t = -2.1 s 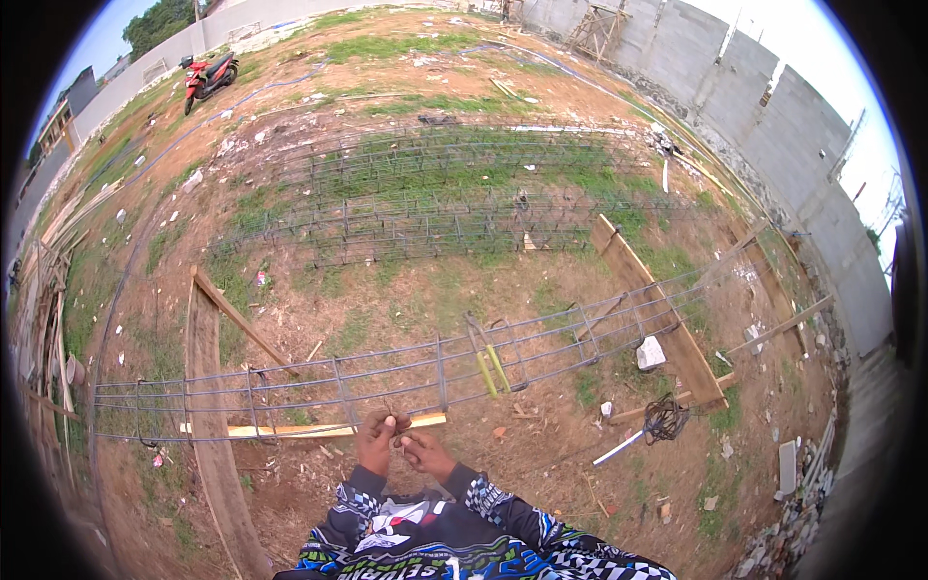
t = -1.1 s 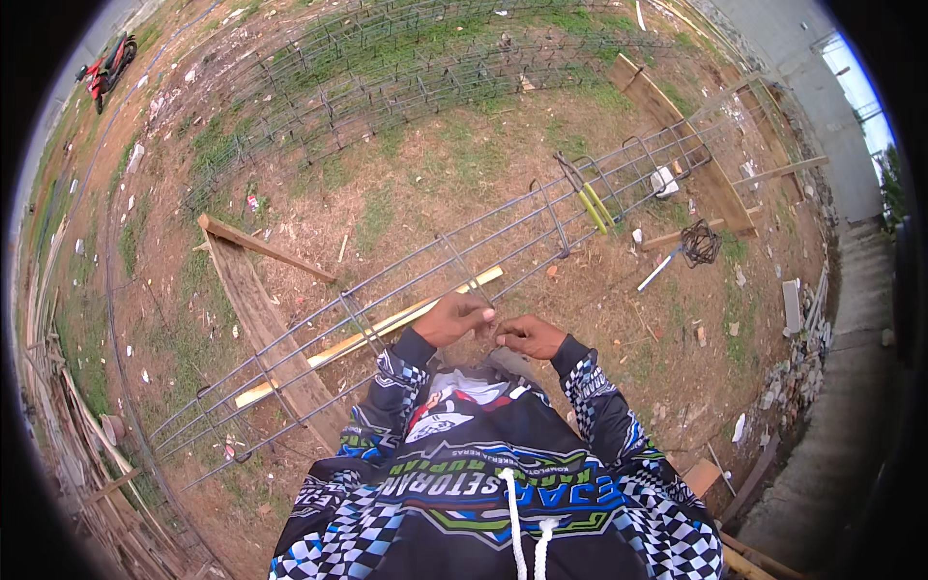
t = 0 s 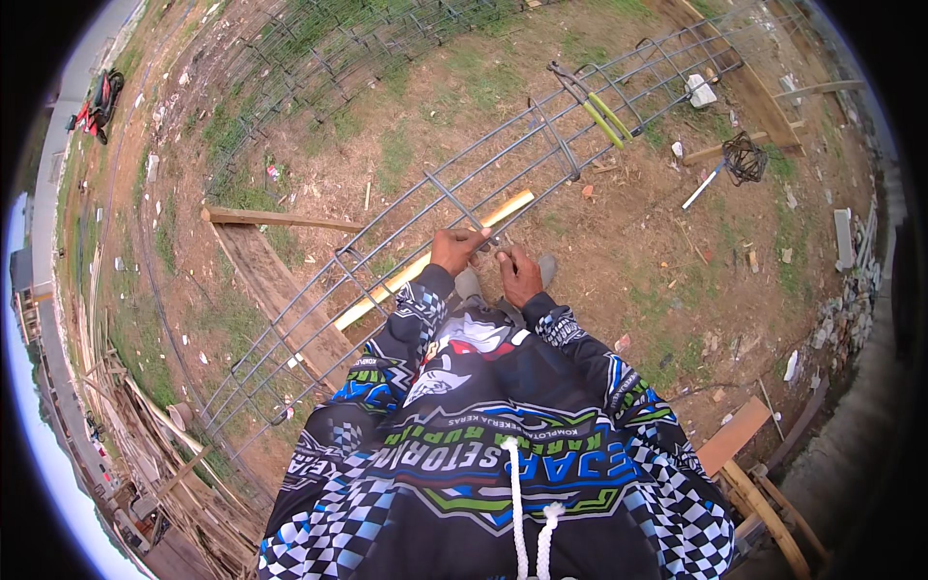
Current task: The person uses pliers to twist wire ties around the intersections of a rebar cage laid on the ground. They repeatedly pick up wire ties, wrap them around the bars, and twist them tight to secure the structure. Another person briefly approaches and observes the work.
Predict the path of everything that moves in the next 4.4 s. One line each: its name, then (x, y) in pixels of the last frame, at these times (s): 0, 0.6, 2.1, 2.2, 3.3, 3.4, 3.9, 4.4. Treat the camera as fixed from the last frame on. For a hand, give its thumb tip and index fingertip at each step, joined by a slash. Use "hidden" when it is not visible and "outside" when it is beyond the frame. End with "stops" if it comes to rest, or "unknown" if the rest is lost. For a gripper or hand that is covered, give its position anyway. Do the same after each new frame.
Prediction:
right hand: (498, 255)/(501, 259) (493, 242)/(494, 260) (515, 253)/(506, 250) (518, 253)/(509, 249) (527, 239)/(530, 225) (520, 245)/(521, 228) (523, 252)/(521, 246) (504, 270)/(504, 268)

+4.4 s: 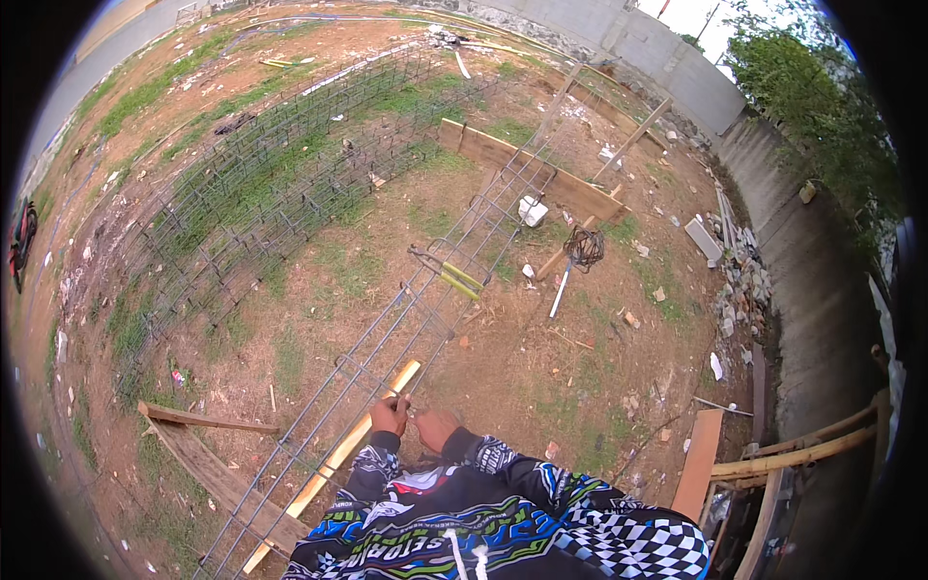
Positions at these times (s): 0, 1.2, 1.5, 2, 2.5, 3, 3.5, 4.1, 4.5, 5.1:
pliers with yellow-green handles: (448, 271) (434, 268) (447, 268) (467, 389) (446, 391) (444, 383) (445, 392) (457, 409) (447, 381) (455, 409)
thin wire tie: (409, 412) (389, 400) (393, 398) (401, 394) stops
right hand: (420, 426)/(420, 425) (445, 286)/(446, 264) (457, 283)/(453, 260) (488, 398)/(471, 386) (480, 380)/(447, 374) (464, 380)/(460, 369) (471, 393)/(459, 371) (468, 417)/(468, 406) (472, 376)/(454, 360) (466, 418)/(474, 411)

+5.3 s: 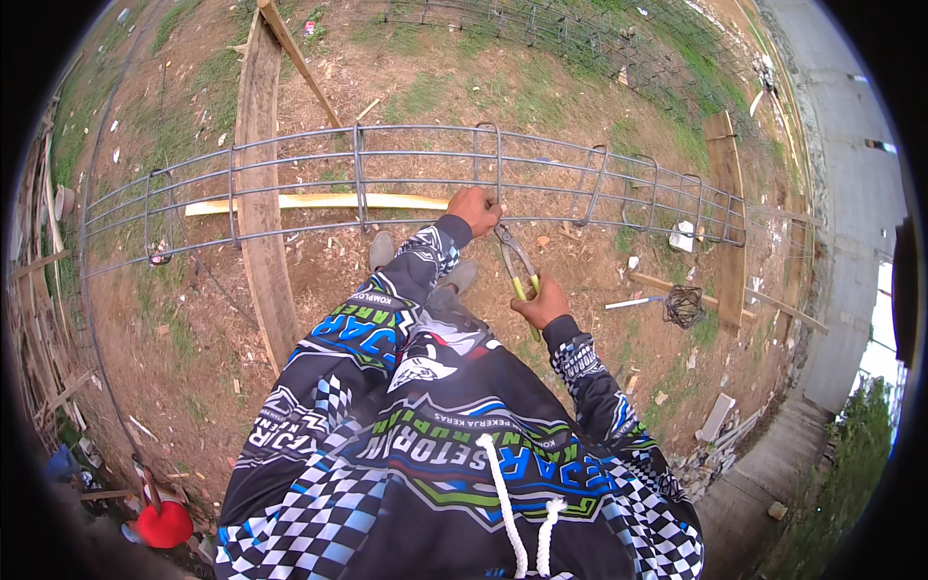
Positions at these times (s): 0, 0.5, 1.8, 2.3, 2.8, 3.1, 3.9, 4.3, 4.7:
pliers with yellow-green handles: (521, 275) (516, 279) (523, 281) (528, 269) (510, 258) (530, 257) (572, 204) stops
thin wire tie: (499, 220) (498, 224) (490, 217) (477, 215) (477, 215) (477, 215) hidden hidden hidden
left hand: (503, 210)/(491, 212) (503, 211)/(492, 213) (500, 208)/(481, 207) (487, 201)/(478, 202) (473, 199)/(478, 201) (489, 201)/(474, 200) (279, 419)/(266, 418) (268, 487)/(261, 479) (309, 466)/(292, 467)
right hand: (516, 300)/(531, 279) (521, 280)/(524, 284) (524, 285)/(490, 282) (520, 285)/(523, 253) (509, 273)/(511, 260) (527, 275)/(532, 251) (539, 244)/(534, 234) (336, 401)/(342, 393) (307, 448)/(307, 440)

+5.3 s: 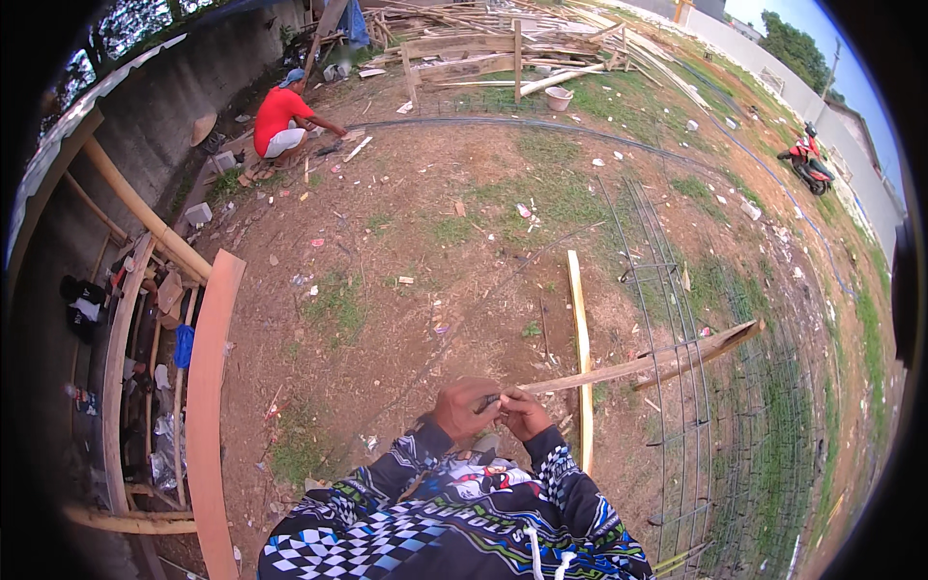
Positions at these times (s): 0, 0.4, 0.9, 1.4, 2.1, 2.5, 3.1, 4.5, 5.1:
thin wire tie: hidden hidden (511, 394) (526, 379) (513, 363) (515, 366) (512, 362) (583, 514) (548, 570)
left hand: (499, 403)/(497, 389) (502, 402)/(500, 387) (502, 404)/(502, 386) (510, 403)/(507, 387) (508, 395)/(499, 384) (509, 394)/(504, 384) (498, 394)/(501, 383) (603, 499)/(601, 501) (617, 529)/(621, 533)
right hand: (504, 399)/(498, 396) (510, 393)/(504, 395) (508, 396)/(516, 391) (523, 380)/(517, 383) (528, 361)/(518, 369) (528, 368)/(521, 373) (515, 380)/(513, 389) (577, 522)/(559, 519) outside

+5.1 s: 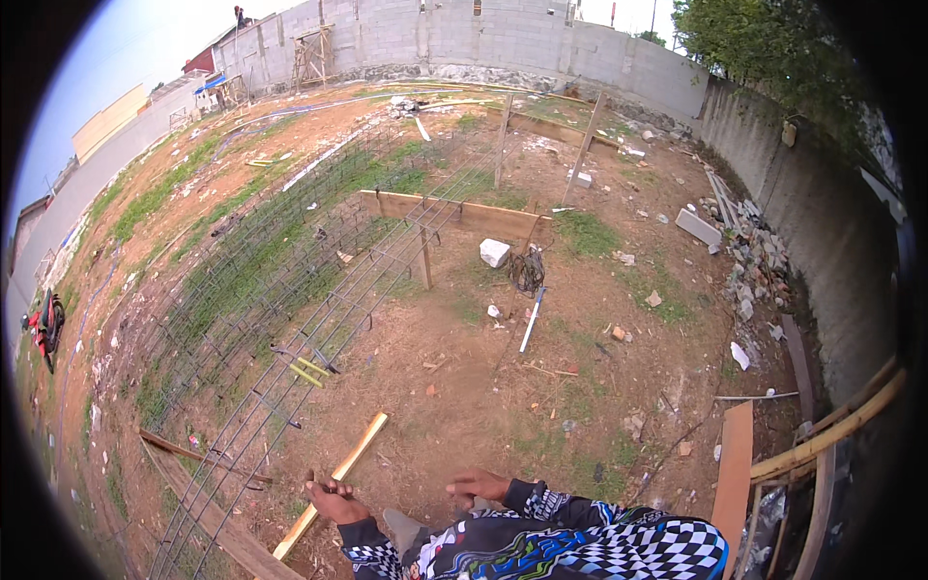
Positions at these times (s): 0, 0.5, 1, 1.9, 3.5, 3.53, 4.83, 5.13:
thin wire tie: (384, 486) (361, 442) (350, 396) (365, 384) (264, 337) (260, 337) (311, 454) (278, 496)
left hand: (308, 482)/(310, 469) (295, 393)/(312, 393) (300, 323)/(311, 310) (296, 302)/(315, 301) (248, 331)/(258, 326) (246, 331)/(256, 327) (291, 445)/(303, 449) (257, 495)/(262, 494)
right hand: (446, 488)/(448, 499) (412, 484)/(419, 488) (421, 459)/(408, 470) (460, 462)/(452, 468) (440, 464)/(435, 473) (439, 463)/(436, 473) (329, 462)/(329, 468) (295, 496)/(301, 501)

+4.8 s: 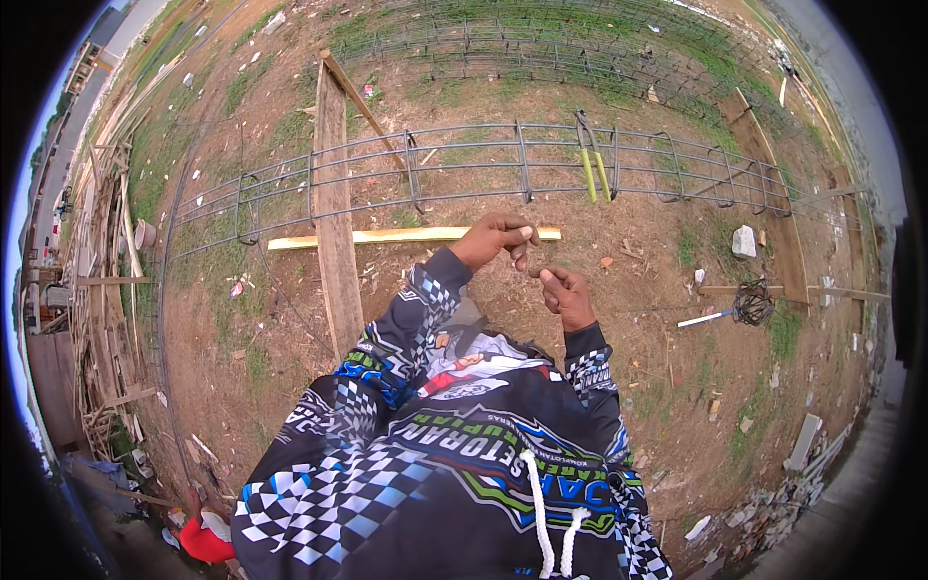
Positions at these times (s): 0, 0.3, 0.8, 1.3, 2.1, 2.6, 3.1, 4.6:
thin wire tie: (534, 255) (436, 236) (423, 218) (426, 219) (424, 216) (403, 216) (418, 203) (419, 209)
left hand: (530, 232)/(534, 246) (418, 218)/(422, 218) (413, 198)/(407, 214) (424, 206)/(416, 217) (427, 209)/(417, 221) (406, 202)/(399, 214) (417, 202)/(408, 209) (426, 199)/(416, 212)
right hand: (540, 279)/(527, 277) (455, 253)/(451, 258) (432, 237)/(431, 236) (432, 228)/(427, 238) (428, 219)/(420, 241) (404, 228)/(407, 236) (437, 198)/(441, 193) (423, 234)/(430, 237)

